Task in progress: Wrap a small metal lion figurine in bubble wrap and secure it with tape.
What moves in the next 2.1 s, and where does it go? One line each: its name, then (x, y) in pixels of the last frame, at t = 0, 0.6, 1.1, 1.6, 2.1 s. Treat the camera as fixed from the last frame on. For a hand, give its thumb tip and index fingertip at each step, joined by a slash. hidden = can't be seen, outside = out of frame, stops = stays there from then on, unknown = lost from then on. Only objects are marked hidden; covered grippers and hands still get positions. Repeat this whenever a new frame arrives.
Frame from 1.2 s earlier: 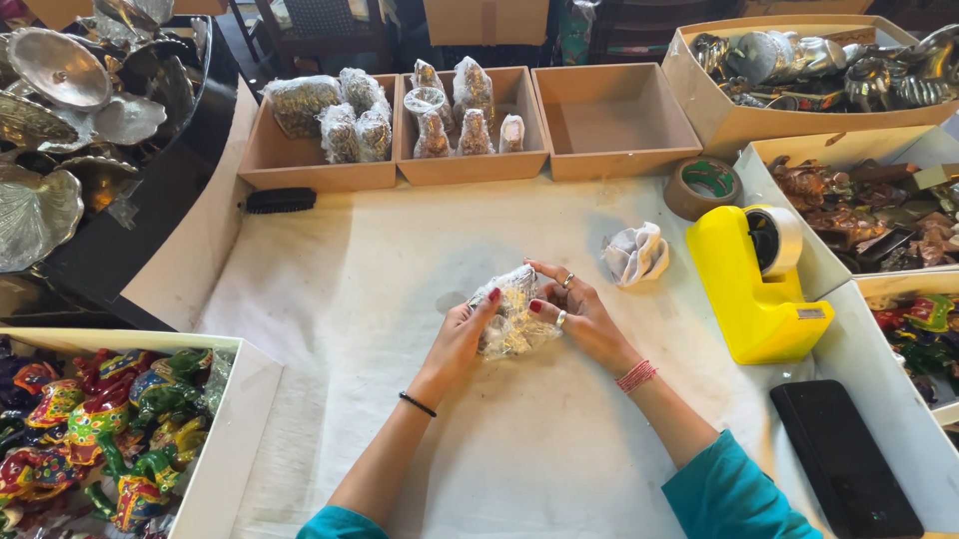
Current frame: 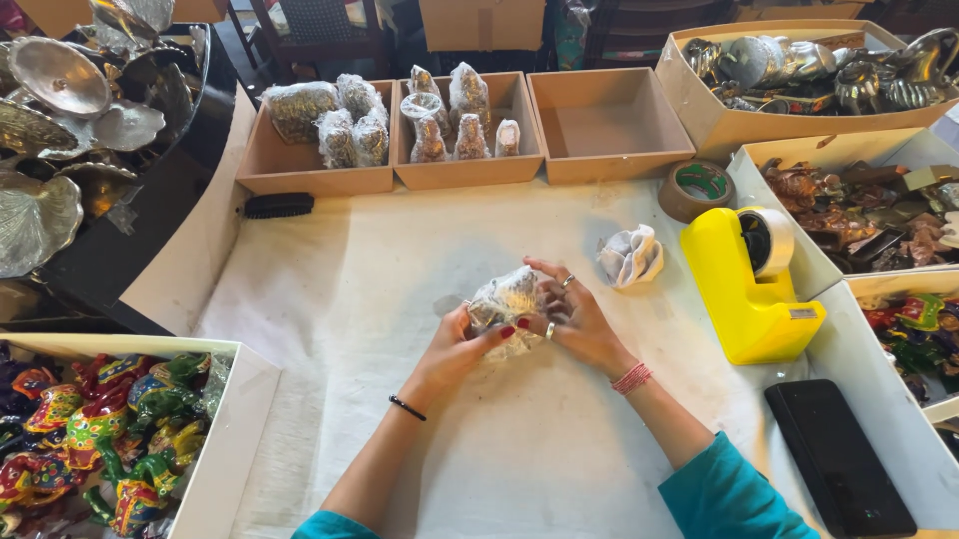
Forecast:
left hand: (508, 328)/(510, 306) (517, 334)/(509, 293) (519, 344)/(495, 273) (487, 339)/(498, 304) (499, 326)/(505, 318)
right hand: (521, 325)/(526, 261) (522, 322)/(522, 281) (515, 321)/(529, 281) (518, 320)/(531, 277) (535, 309)/(550, 257)

